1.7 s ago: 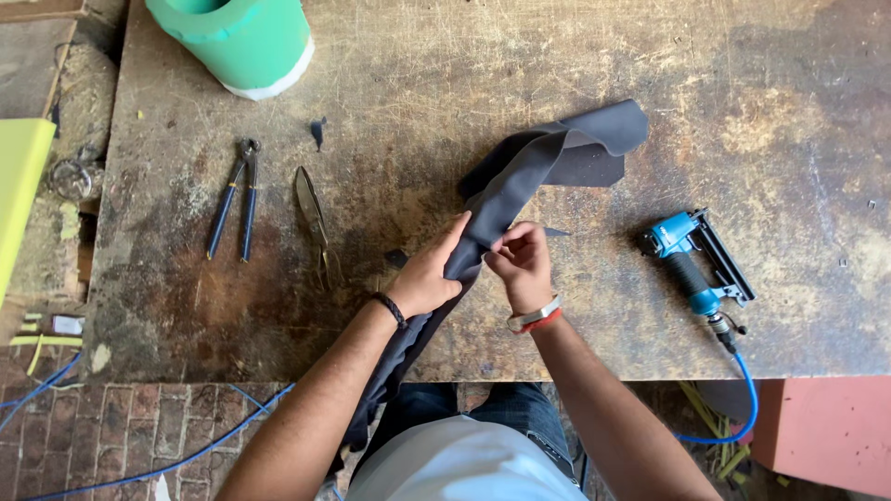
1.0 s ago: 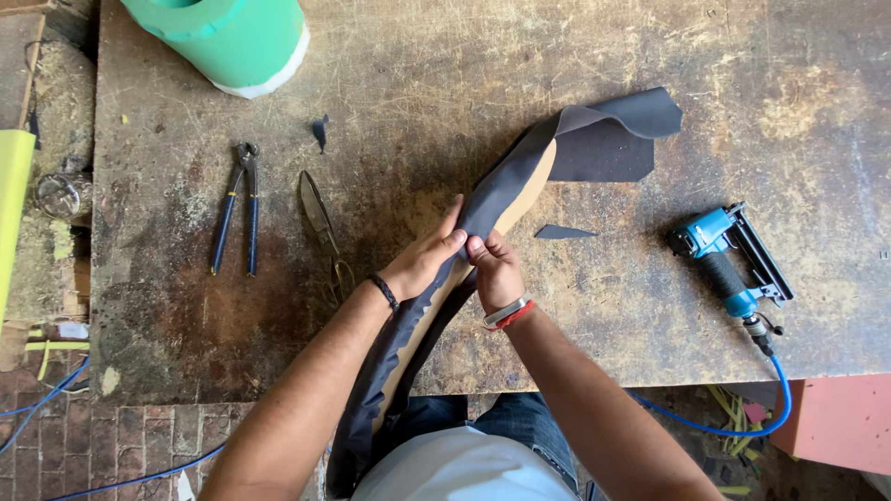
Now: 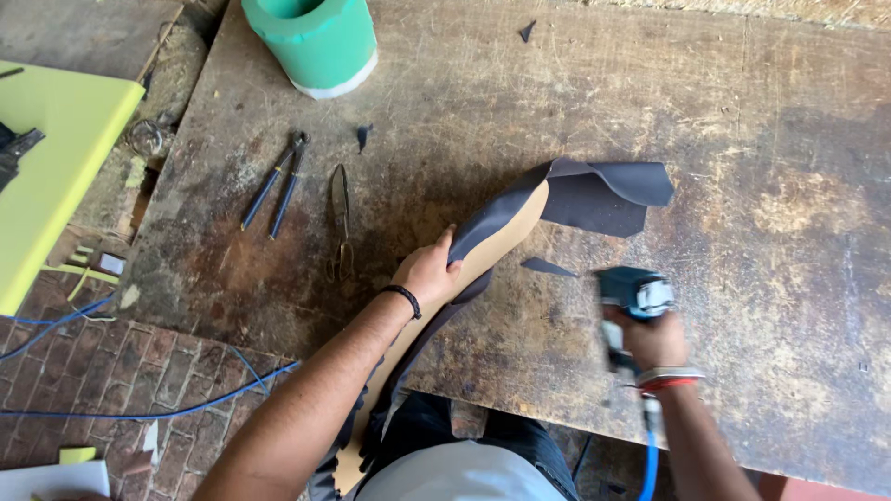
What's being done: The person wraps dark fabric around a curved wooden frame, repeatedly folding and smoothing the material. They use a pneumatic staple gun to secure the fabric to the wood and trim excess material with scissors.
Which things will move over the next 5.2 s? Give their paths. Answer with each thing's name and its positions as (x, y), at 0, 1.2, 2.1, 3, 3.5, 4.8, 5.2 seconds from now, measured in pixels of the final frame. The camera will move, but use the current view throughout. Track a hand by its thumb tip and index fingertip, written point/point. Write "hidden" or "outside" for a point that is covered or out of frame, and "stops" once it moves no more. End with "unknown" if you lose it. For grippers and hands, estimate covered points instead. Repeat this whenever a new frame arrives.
curved wooden frame wrapped in dark fabric: (445, 295) (475, 316) (398, 429) (421, 474) outside outside outside
blue pneumatic staple gun: (633, 313) (672, 327) (619, 337) stops
left hand: (456, 266)/(447, 225) (483, 332)/(474, 269) (350, 434)/(355, 412) (364, 455)/(385, 429) outside/(305, 476) outside outside
right hand: (607, 311)/(622, 305) (629, 333)/(661, 302) (399, 349)/(395, 342) (392, 380)/(413, 369) (350, 458)/(364, 430) outside outside

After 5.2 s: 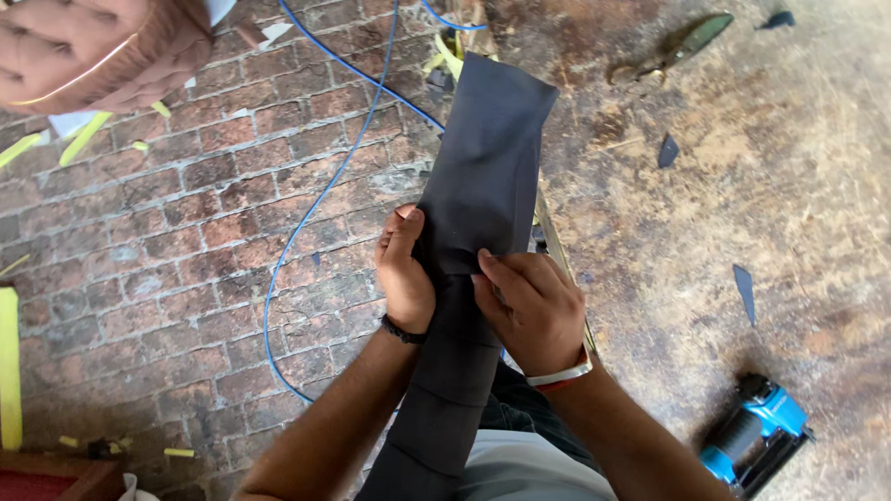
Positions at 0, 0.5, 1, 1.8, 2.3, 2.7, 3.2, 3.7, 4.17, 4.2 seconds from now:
curved wooden frame wrapped in dark fabric: (457, 355) (594, 340) (659, 364) (664, 368) (631, 366) (611, 358) (643, 356) (624, 363) (608, 391) (609, 393)
blue pneumatic staple gun: (752, 438) (752, 438) (752, 438) (752, 438) (752, 438) (752, 438) (752, 438) (808, 477) outside outside
left hand: (411, 212)/(423, 212) (651, 236)/(652, 225) (747, 320)/(734, 318) (746, 304)/(748, 295) (713, 267)/(687, 289) (687, 269)/(660, 291) (700, 280)/(684, 301) (722, 310)/(696, 323) (736, 353)/(698, 355) (737, 354)/(699, 357)
right hand: (475, 275)/(482, 253) (671, 316)/(686, 311) (714, 354)/(727, 355) (723, 341)/(743, 340) (695, 355)/(716, 342) (677, 359)/(694, 350) (685, 346)/(745, 357) (714, 438)/(793, 454) (772, 473)/(803, 484) (783, 479)/(806, 487)

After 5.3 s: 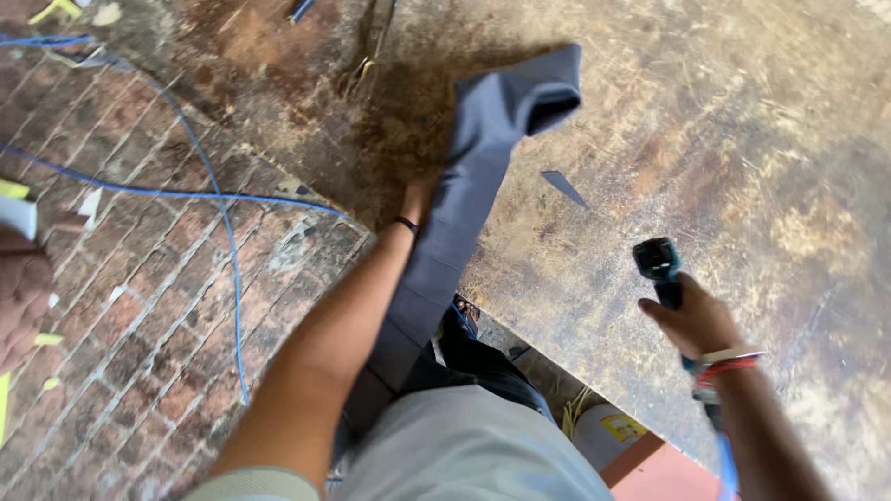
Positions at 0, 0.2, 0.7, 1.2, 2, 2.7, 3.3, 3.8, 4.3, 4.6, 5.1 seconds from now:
curved wooden frame wrapped in dark fabric: (425, 292) (402, 288) (444, 320) (430, 320) (425, 212) (434, 192) (432, 199) (378, 230) (370, 237) (385, 232) (419, 209)
blue pneumatic staple gun: (671, 292) (658, 284) (654, 272) stops
left hand: (451, 159)/(461, 162) (405, 179)/(404, 207) (429, 258)/(395, 232) (415, 301)/(405, 282) (237, 285)/(279, 264) (349, 282)/(360, 278) (282, 286)/(295, 280) (190, 316)/(206, 308) (195, 325)/(212, 318) (214, 307)/(228, 300) (387, 257)/(375, 241)
right hand: (645, 306)/(670, 287) (622, 296)/(657, 256) (557, 275)/(550, 290) (480, 310)/(485, 288) (537, 20)/outside (440, 220)/(436, 166) (416, 236)/(419, 190) (317, 288)/(315, 256) (318, 305)/(312, 277) (330, 271)/(326, 227) (427, 246)/(409, 208)

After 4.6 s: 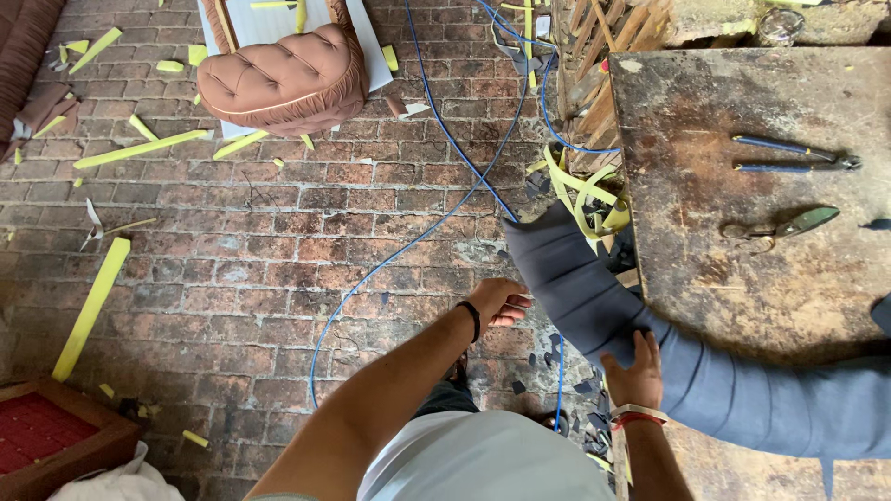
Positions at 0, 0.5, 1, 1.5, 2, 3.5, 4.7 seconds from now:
curved wooden frame wrapped in dark fabric: (682, 379) (715, 390) (700, 415) (702, 429) (738, 458) (728, 458) (708, 442)
left hand: (523, 288)/(527, 291) (670, 397)/(662, 373) (754, 455)/(768, 405) (827, 429)/(767, 393) (776, 442)/(726, 410) (844, 419)/(832, 421) (792, 435)/(794, 434)
right hand: (601, 350)/(632, 323) (687, 417)/(709, 382) outside outside outside outside outside

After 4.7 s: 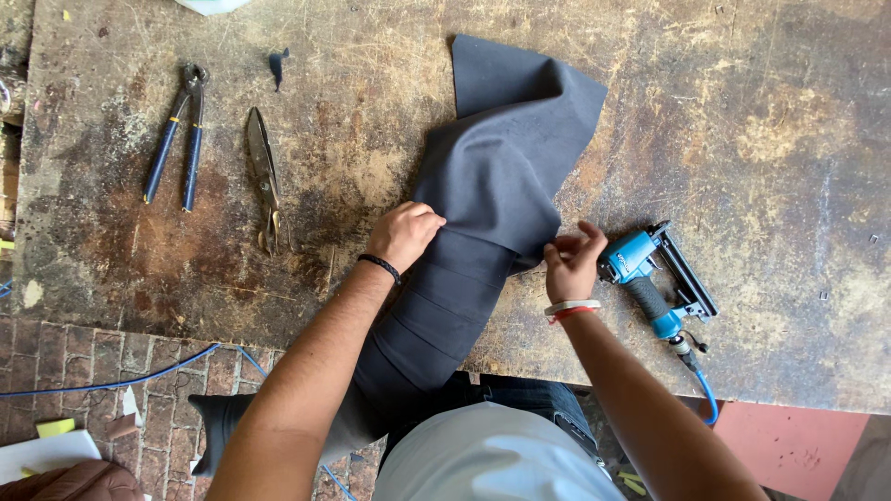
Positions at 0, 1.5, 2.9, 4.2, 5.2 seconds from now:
curved wooden frame wrapped in dark fabric: (434, 320) (450, 316) (426, 305) (359, 258) (368, 226)
left hand: (441, 224)/(441, 221) (457, 235)/(475, 218) (469, 333)/(447, 257) (391, 222)/(386, 135) (401, 182)/(376, 126)
right hand: (546, 245)/(578, 219) (516, 247)/(517, 246) (478, 267)/(503, 208) (409, 204)/(410, 187) (415, 202)/(409, 196)

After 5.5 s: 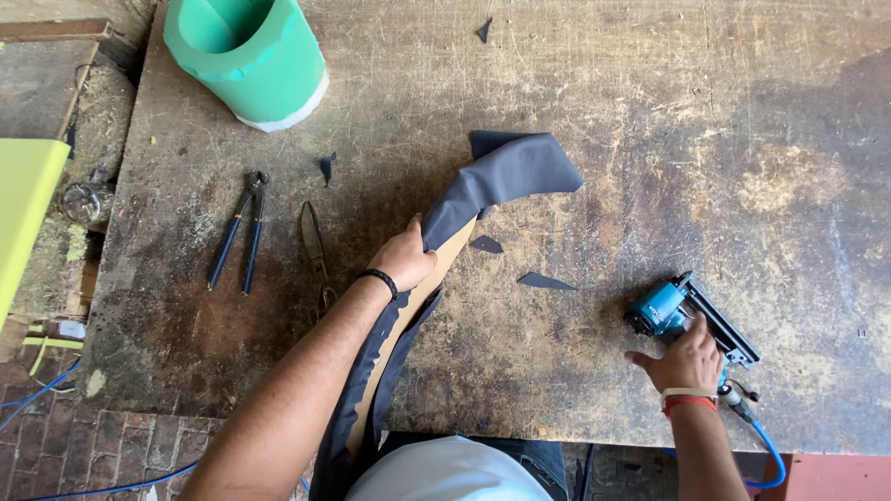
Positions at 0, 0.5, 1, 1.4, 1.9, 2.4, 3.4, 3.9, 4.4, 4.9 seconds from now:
curved wooden frame wrapped in dark fabric: (408, 299) (411, 306) (408, 304) (423, 313) (483, 369) (504, 379) (511, 386) (510, 386) (519, 387) (524, 385)
blue pneumatic staple gun: (689, 323) (526, 287) (484, 271) (570, 278) (627, 307) stops
left hand: (429, 258)/(412, 210) (432, 258)/(414, 213) (427, 260)/(411, 211) (452, 278)/(437, 222) (521, 315)/(492, 257) (471, 329)/(462, 305) (466, 332)/(473, 320) (446, 318)/(458, 311) (407, 313)/(434, 325) (458, 320)/(471, 304)
right hand: (628, 353)/(707, 316) (516, 292)/(521, 286) (469, 277)/(482, 272) (555, 294)/(576, 265) (526, 255)/(509, 265) (530, 259)/(505, 266) (506, 348)/(504, 312) (495, 331)/(496, 331) (500, 330)/(506, 330) (507, 329)/(505, 324)

